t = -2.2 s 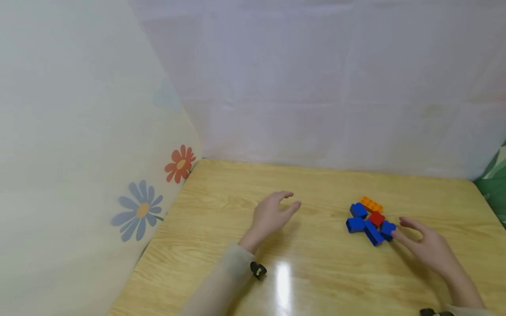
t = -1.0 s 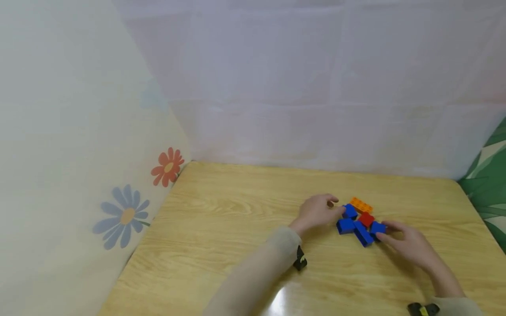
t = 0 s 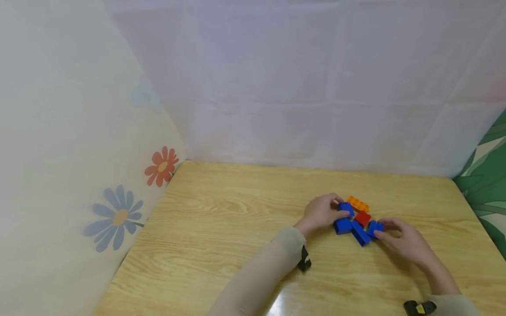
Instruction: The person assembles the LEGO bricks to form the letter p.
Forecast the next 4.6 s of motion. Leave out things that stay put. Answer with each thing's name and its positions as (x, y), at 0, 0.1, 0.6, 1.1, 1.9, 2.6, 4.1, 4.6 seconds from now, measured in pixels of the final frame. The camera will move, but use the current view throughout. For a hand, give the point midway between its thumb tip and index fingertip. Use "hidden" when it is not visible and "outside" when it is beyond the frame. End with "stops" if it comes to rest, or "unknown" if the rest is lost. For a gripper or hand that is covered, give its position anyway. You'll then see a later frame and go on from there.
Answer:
small blue square brick: (345, 210) (346, 209) (343, 208) (329, 205) (308, 209) (305, 213) stops
small blue square brick: (376, 228) (376, 229) (378, 228) (377, 224) (370, 216) (350, 210) (310, 203) (305, 205)
left hand: (329, 207) (329, 206) (327, 205) (312, 199) (290, 207) (287, 212) stops
right hand: (356, 224) (357, 224) (361, 219) (360, 216) (353, 210) (334, 208) (294, 201) (289, 202)

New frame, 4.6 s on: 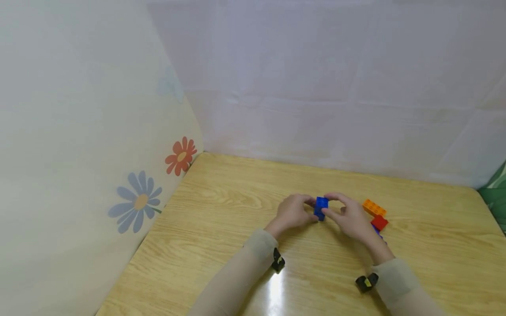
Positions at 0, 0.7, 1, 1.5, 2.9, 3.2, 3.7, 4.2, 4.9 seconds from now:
right hand: (305, 201) (304, 199) (304, 200) (304, 200) (330, 194) (343, 195) (355, 199) (354, 204) (352, 204)

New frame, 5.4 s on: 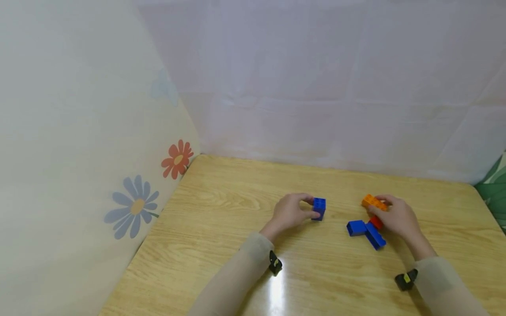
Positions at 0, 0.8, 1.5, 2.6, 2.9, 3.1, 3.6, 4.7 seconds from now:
long orange brick: (375, 204) (367, 197) (350, 197) (331, 198) (329, 199) stops
right hand: (353, 201) (347, 194) (330, 195) (313, 196) (309, 197) stops

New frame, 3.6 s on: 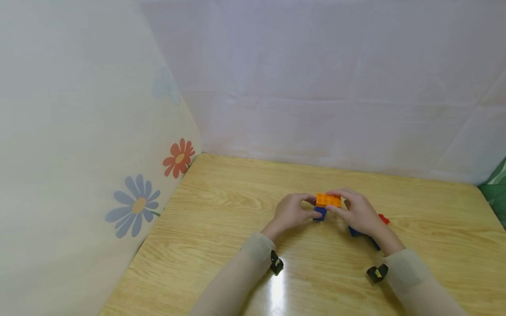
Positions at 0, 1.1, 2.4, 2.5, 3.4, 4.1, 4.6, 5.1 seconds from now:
right hand: (308, 199) (308, 200) (330, 195) (335, 195) (361, 208) (363, 218) stops

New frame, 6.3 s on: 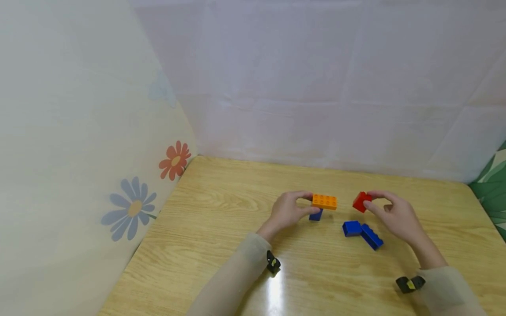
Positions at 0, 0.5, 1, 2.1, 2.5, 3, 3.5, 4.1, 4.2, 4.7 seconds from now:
small red square brick: (362, 202) (351, 196) (336, 192) (320, 193) stops
right hand: (347, 197) (336, 192) (322, 189) (306, 190) stops

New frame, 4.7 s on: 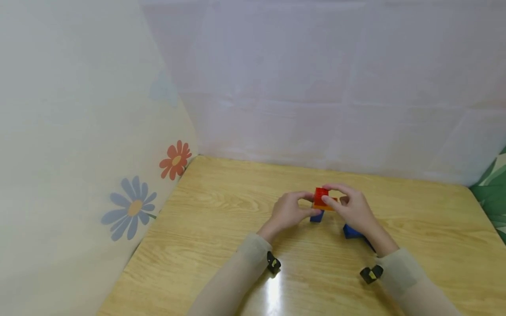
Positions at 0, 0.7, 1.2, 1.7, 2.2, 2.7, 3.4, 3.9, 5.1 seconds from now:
small blue square brick: (351, 232) (351, 232) (351, 232) (351, 232) (351, 232) (354, 228) (355, 218) (355, 210) (343, 201)
right hand: (305, 191) (315, 190) (329, 200) (339, 219) (338, 228) (337, 226) (338, 215) (338, 208) (324, 198)

